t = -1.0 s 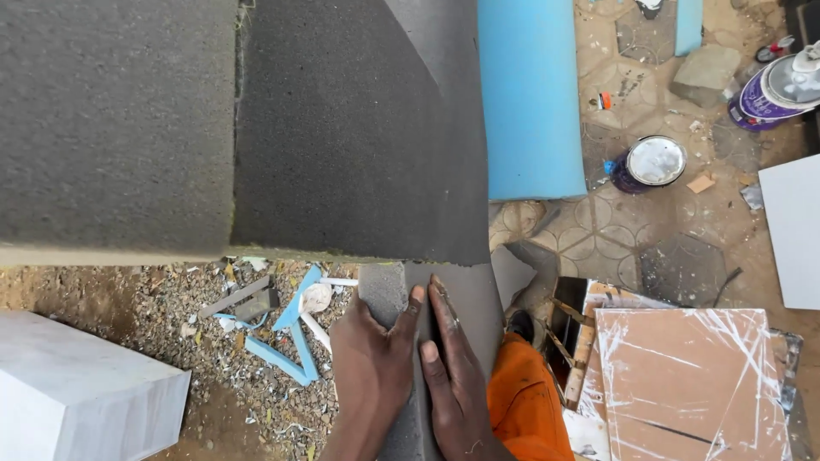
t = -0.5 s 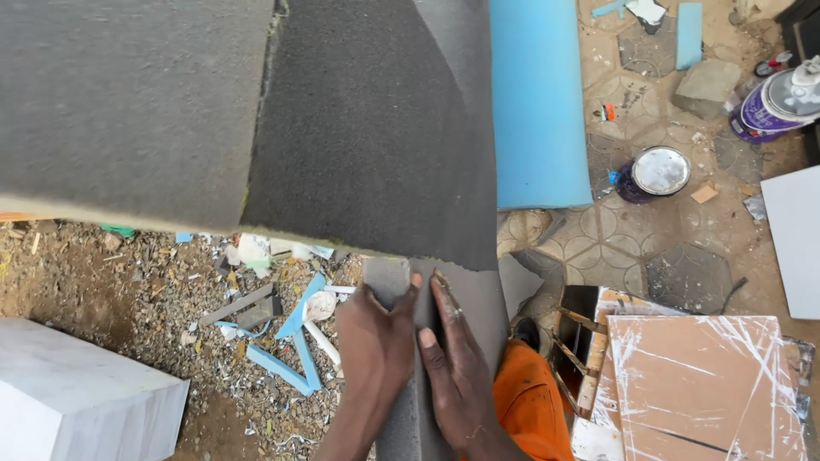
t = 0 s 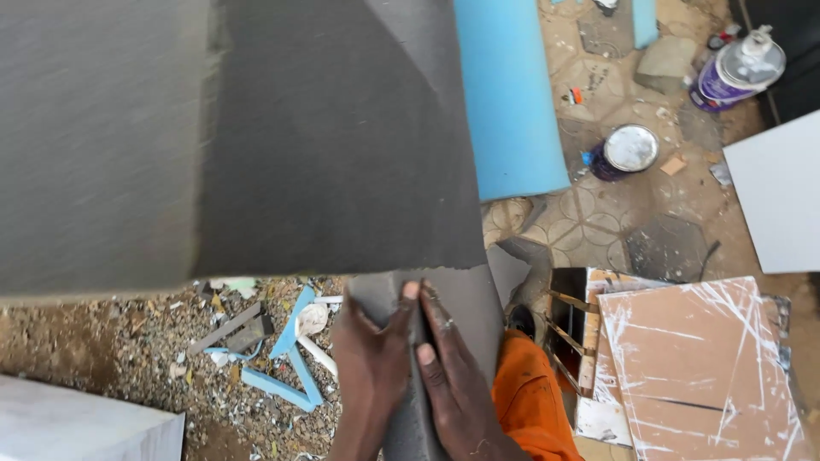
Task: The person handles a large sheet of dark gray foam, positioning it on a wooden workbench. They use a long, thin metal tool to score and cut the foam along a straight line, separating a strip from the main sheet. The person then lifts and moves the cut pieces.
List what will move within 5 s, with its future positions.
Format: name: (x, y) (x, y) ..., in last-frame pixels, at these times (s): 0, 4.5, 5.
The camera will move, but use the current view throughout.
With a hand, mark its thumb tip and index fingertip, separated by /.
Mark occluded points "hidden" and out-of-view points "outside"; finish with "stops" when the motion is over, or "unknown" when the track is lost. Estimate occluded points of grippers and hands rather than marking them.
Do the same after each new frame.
dark gray foam sheet: (455, 333) (418, 341) (459, 353)
right hand: (424, 346)/(426, 290) (478, 305)/(464, 304) (564, 341)/(563, 347)

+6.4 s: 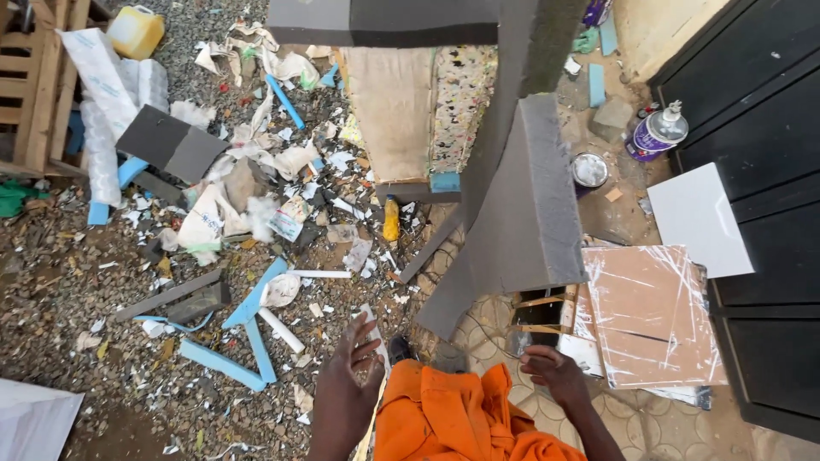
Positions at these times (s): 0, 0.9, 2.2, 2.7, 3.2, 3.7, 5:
dark gray foam sheet: (519, 211) (519, 211) (519, 211) (519, 211) (519, 211) (519, 211) (495, 245)
left hand: (385, 361)/(360, 313) (340, 149)/(341, 131) outside (421, 58)/(422, 42) (396, 248)/(391, 247) (411, 254)/(409, 263) (471, 216)/(477, 216)
right hand: (526, 356)/(524, 351) (430, 261)/(432, 265) (441, 321)/(440, 324) (456, 339)/(454, 340) (470, 335)/(471, 338) (479, 321)/(493, 329) (483, 286)/(489, 291)

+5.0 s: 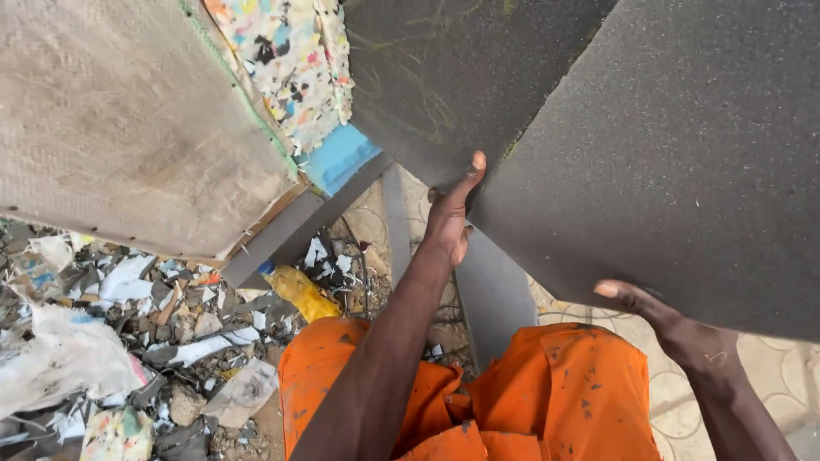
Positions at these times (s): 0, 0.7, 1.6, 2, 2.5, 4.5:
dark gray foam sheet: (666, 166) (650, 169) (652, 168) (643, 169) (636, 179) (654, 188)
yellow plastic bottle with blue cap: (300, 292) (300, 292) (300, 292) (300, 292) (300, 292) (334, 347)
left hand: (479, 162)/(453, 166) (485, 162)/(474, 156) (448, 185)/(447, 184) (462, 180)/(463, 181) (466, 177)/(468, 167) (346, 355)/(331, 348)
right hand: (612, 285)/(608, 279) (577, 234)/(631, 192) (608, 265)/(666, 219) (596, 262)/(634, 226) (567, 228)/(629, 195) (582, 424)/(576, 403)

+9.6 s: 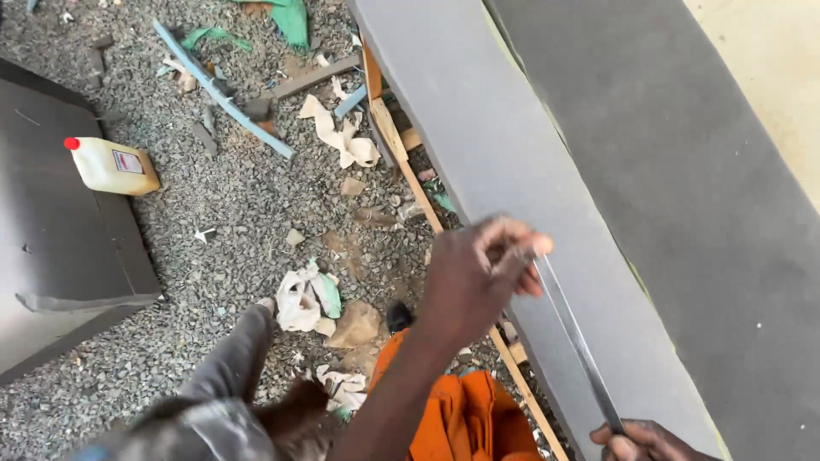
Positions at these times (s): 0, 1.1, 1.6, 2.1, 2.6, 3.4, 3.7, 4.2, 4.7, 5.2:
long thin knife with wrapped handle: (587, 365) outside outside outside outside outside outside outside outside outside
long light gray foam strip: (532, 205) (532, 205) (532, 205) (532, 205) (532, 205) (406, 35) (393, 35) (404, 29) (413, 36) (419, 51)
left hand: (545, 245)/(540, 248) outside (494, 1)/outside outside outside outside outside outside outside outside
right hand: (629, 411)/(589, 426) outside (523, 11)/(537, 14) outside outside outside outside outside outside outside/(448, 15)

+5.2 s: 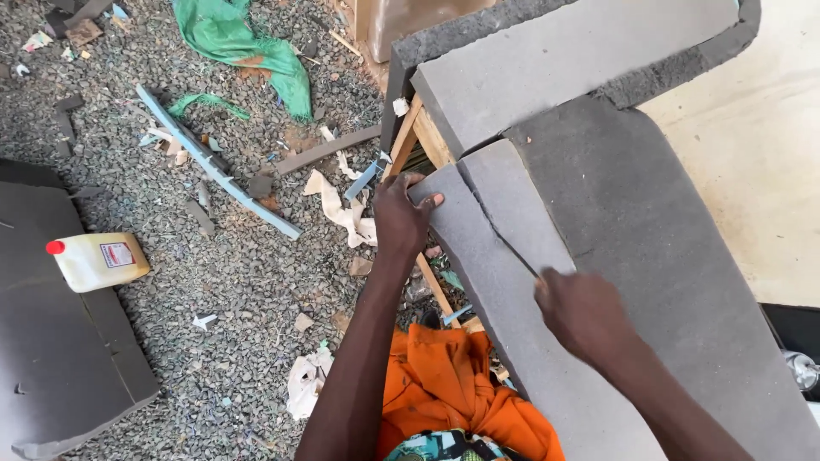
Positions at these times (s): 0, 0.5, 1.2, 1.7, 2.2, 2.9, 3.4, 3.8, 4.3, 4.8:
long thin knife with wrapped handle: (523, 261) (543, 283) (548, 308) (513, 181) (472, 158) (515, 231) (505, 221) (522, 248) (531, 268) (579, 322)
long light gray foam strip: (532, 339) (529, 337) (539, 361) (526, 345) (521, 333) (524, 333) (526, 330) (532, 334) (539, 350) (558, 364)
left hand: (438, 196)/(422, 180) (433, 203)/(412, 188) (425, 218)/(404, 206) (444, 182)/(424, 169) (472, 168)/(466, 169) (456, 178)/(454, 184) (447, 182)/(445, 189) (446, 184)/(442, 186) (428, 191)/(428, 196) (423, 199)/(423, 205)
right hand: (540, 283)/(547, 285) (559, 303)/(576, 324) (568, 335)/(585, 349) (544, 245)/(551, 249) (500, 199)/(509, 203) (529, 260)/(538, 259) (523, 252)/(529, 249) (533, 267)/(552, 284) (543, 285)/(564, 299) (593, 349)/(617, 367)

